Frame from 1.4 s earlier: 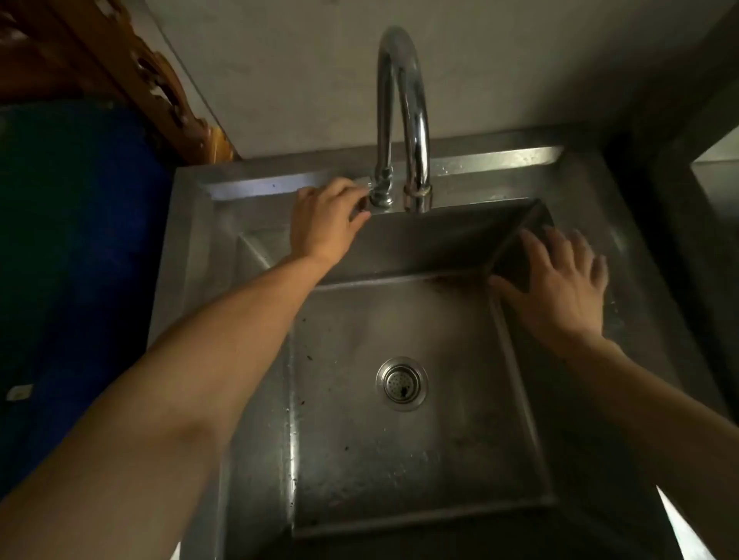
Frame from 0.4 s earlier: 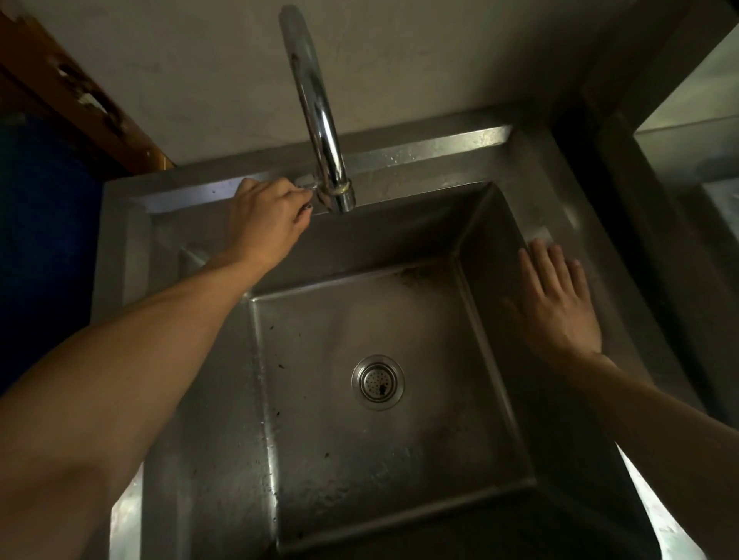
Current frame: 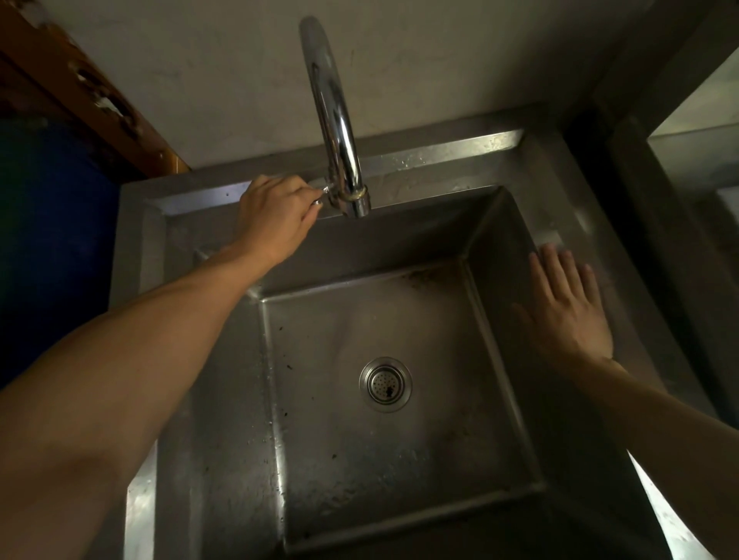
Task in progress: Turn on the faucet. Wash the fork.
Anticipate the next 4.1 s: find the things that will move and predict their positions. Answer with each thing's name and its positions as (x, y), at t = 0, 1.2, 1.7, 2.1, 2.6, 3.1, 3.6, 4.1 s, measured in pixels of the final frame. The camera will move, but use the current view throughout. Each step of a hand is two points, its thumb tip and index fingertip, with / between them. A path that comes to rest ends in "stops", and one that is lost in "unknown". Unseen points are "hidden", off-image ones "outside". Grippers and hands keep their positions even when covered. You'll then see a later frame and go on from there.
left hand: (310, 209)/(306, 202) (303, 201)/(305, 194) (300, 193)/(292, 173) (183, 53)/outside unknown
right hand: (517, 304)/(539, 254) (515, 304)/(539, 254) (494, 265)/(505, 216) (502, 188)/outside unknown

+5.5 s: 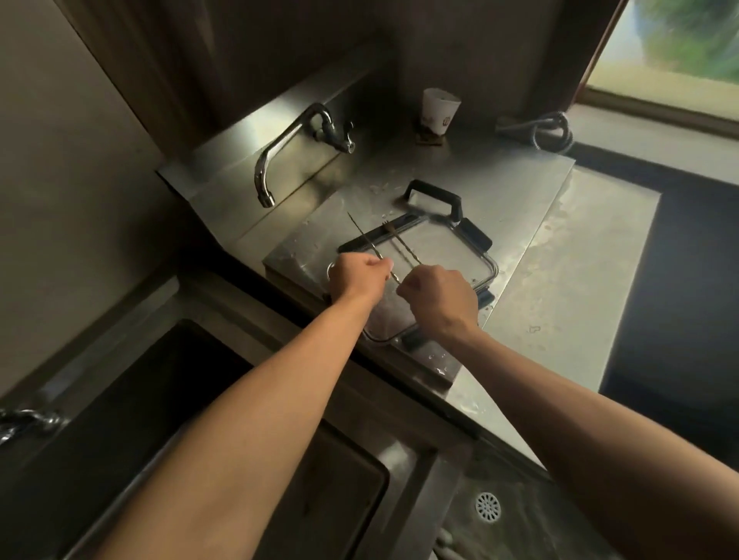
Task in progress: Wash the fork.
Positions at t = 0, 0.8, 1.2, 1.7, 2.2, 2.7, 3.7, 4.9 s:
twisted metal bar spoon with fork end: (382, 259) (57, 469) outside outside outside outside outside outside
left hand: (387, 261)/(388, 274) (42, 418)/(48, 442) outside outside outside outside outside outside
right hand: (398, 286)/(400, 288) (16, 374)/(24, 373) outside outside (41, 513)/(38, 517) (37, 491)/(43, 494) (26, 465)/(39, 485) (21, 493)/(31, 494)

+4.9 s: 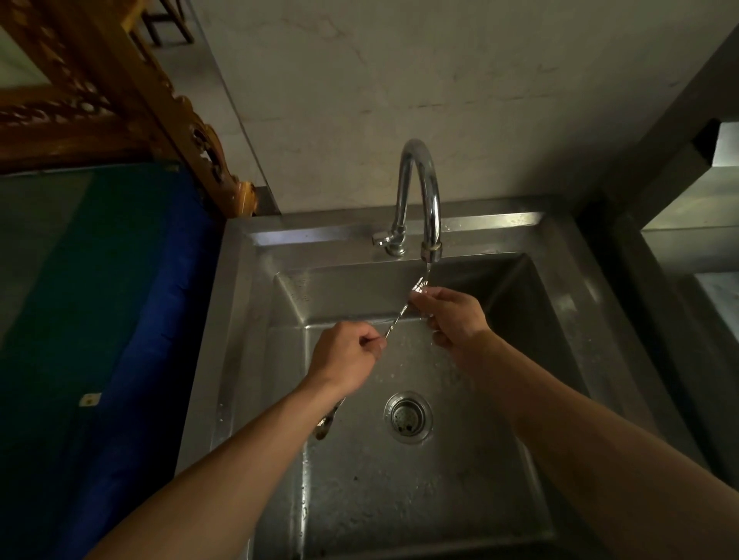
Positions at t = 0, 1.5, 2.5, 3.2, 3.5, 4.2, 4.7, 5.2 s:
twisted metal bar spoon with fork end: (374, 350) (373, 350) (376, 348) (376, 349) (368, 345) (401, 309) (399, 300) (395, 308)
left hand: (383, 342)/(384, 350) (388, 344)/(378, 351) (390, 340)/(382, 349) (391, 342)/(382, 349) (382, 340)/(372, 343) (419, 299)/(410, 306) (412, 293)/(405, 299) (408, 301)/(407, 302)
right hand: (411, 295)/(412, 300) (416, 284)/(413, 295) (407, 294)/(409, 283) (427, 274)/(419, 292) (434, 278)/(433, 286) (430, 272)/(424, 284) (415, 281)/(415, 280) (425, 273)/(422, 283)

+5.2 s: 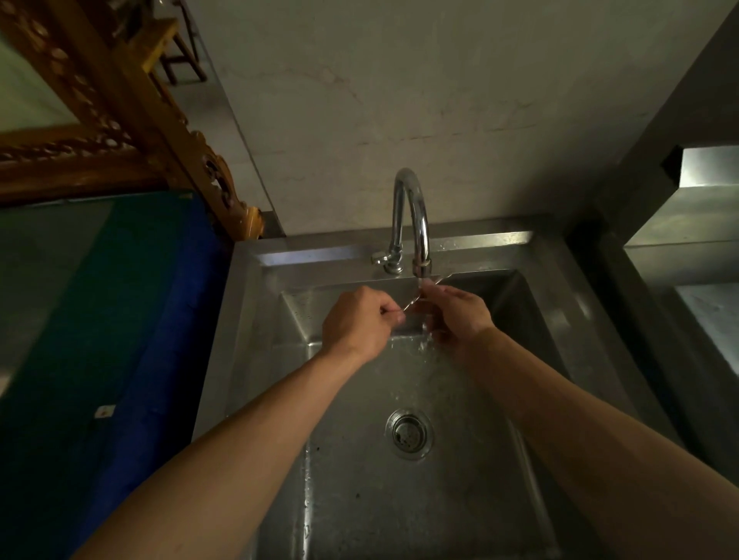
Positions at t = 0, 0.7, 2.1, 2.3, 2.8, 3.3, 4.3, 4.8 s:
twisted metal bar spoon with fork end: (391, 320) (398, 317) (359, 371) (362, 369) (372, 361) (370, 362) (364, 356) (365, 358)
left hand: (403, 314)/(402, 314) (389, 307)/(400, 303) (362, 369)/(361, 378) (364, 367)/(363, 375) (374, 357)/(374, 366) (370, 360)/(370, 369) (372, 358)/(361, 362) (373, 359)/(357, 365)
right hand: (419, 287)/(416, 296) (403, 323)/(399, 322) (402, 303)/(388, 300) (407, 306)/(396, 299) (417, 290)/(409, 292) (416, 292)/(409, 296) (407, 302)/(405, 301) (406, 298)/(399, 290)

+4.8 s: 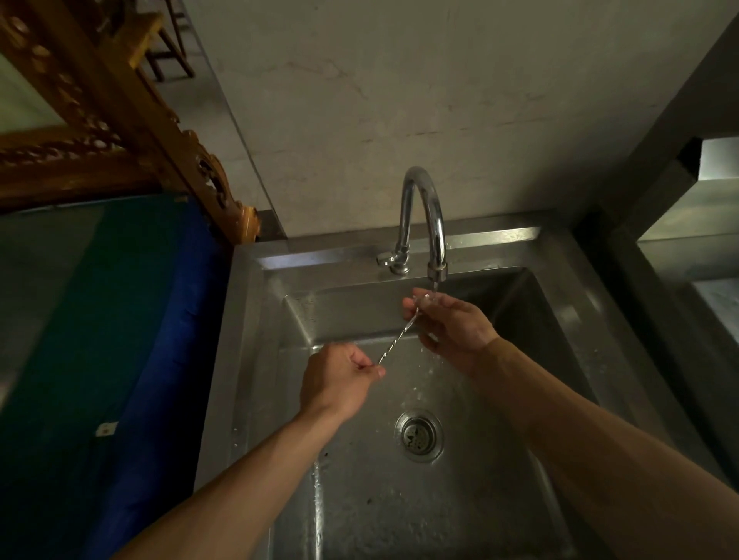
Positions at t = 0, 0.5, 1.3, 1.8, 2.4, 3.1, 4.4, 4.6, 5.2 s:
twisted metal bar spoon with fork end: (378, 366) (379, 365) (382, 358) (385, 357) (384, 367) (388, 366) (430, 302) (440, 285) (469, 276)
left hand: (386, 367)/(370, 374) (390, 365)/(373, 372) (392, 356)/(378, 362) (396, 356)/(382, 362) (393, 363)/(380, 372) (400, 363)/(386, 371) (429, 309)/(425, 316) (432, 292)/(427, 298) (432, 313)/(430, 311)
right hand: (418, 303)/(410, 294) (424, 299)/(417, 292) (422, 298)/(418, 303) (416, 303)/(413, 310) (426, 296)/(423, 301) (412, 320)/(418, 306) (433, 287)/(439, 285) (446, 278)/(443, 274) (484, 256)/(481, 247)

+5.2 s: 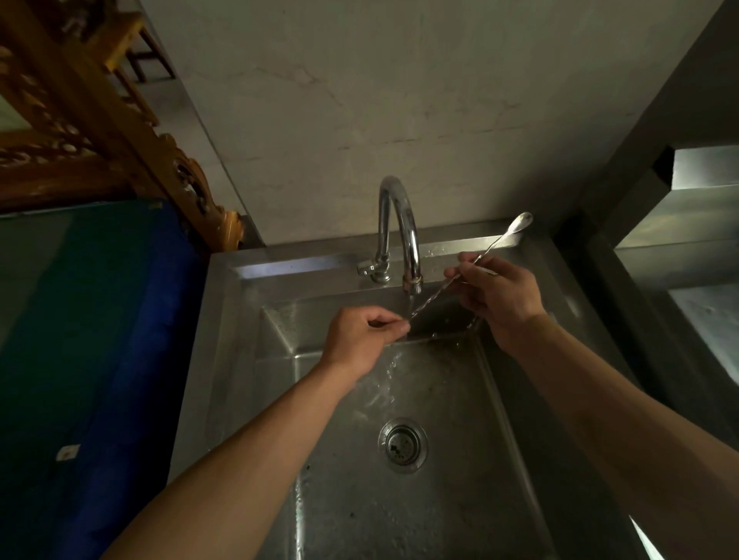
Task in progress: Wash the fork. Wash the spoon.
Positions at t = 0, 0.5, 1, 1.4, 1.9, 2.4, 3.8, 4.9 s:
twisted metal bar spoon with fork end: (441, 291) (474, 271) (411, 304) (341, 333) (328, 370) (395, 429) (416, 520) hidden
left hand: (409, 326)/(406, 324) (415, 299)/(413, 303) (388, 318)/(379, 328) (334, 333)/(329, 344) (322, 367)/(321, 371) (378, 423)/(380, 420) (424, 425)/(418, 410) outside
right hand: (461, 267)/(458, 258) (502, 251)/(502, 243) (429, 288)/(433, 282) (400, 297)/(401, 300) (420, 335)/(410, 319) (425, 415)/(423, 411) (466, 418)/(466, 406) outside

